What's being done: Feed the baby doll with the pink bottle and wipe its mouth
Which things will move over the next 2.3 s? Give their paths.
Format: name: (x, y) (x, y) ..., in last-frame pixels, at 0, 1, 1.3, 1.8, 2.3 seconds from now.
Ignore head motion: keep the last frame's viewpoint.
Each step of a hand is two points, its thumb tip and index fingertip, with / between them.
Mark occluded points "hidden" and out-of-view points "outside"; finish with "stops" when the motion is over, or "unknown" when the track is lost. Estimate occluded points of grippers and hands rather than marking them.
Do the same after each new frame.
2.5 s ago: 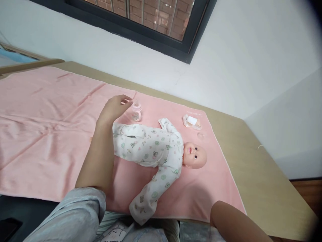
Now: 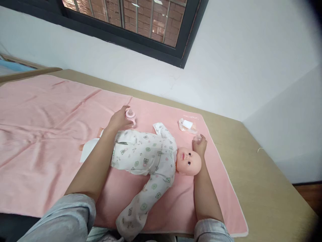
pink baby bottle with handles: (130, 117) (168, 131) (168, 131) (177, 129) (207, 136)
clear bottle cap: (197, 138) (189, 128) (184, 129) (194, 129) (217, 132)
left hand: (132, 122)/(130, 108) (169, 137)/(172, 119) (169, 138)/(173, 119) (173, 137)/(176, 118) (169, 191)/(175, 195)
right hand: (194, 140)/(201, 135) (182, 132)/(193, 119) (173, 136)/(185, 120) (177, 135)/(198, 117) (206, 134)/(228, 125)

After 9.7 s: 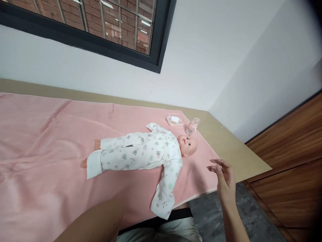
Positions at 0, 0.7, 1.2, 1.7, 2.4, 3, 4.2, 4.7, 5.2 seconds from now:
pink baby bottle with handles: (192, 128) (192, 128) (191, 128) (191, 129) (191, 121) (170, 123) (130, 120) (130, 123) (128, 122)
clear bottle cap: (196, 122) (196, 122) (194, 122) (194, 123) (199, 113) (176, 114) (187, 128) stops
right hand: (218, 167)/(217, 162) (196, 131)/(197, 125) (191, 131)/(193, 125) (192, 131)/(193, 126) (190, 125)/(193, 118) (171, 131)/(175, 110) (188, 128)/(188, 123) (186, 128)/(190, 124) (188, 127)/(190, 125)

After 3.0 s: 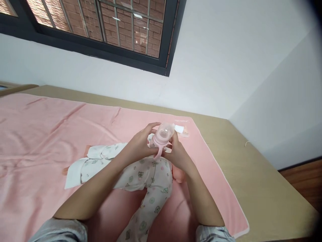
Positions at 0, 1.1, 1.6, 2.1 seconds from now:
pink baby bottle with handles: (159, 140) (125, 129) (125, 131) (123, 131)
clear bottle cap: (167, 130) (193, 141) stops
left hand: (161, 150)/(162, 125) (126, 133)/(125, 120) (125, 135)/(124, 124) (123, 130)/(113, 115)
right hand: (156, 152)/(169, 124) (193, 141)/(194, 135) (191, 141)/(198, 137) (194, 140)/(198, 137)

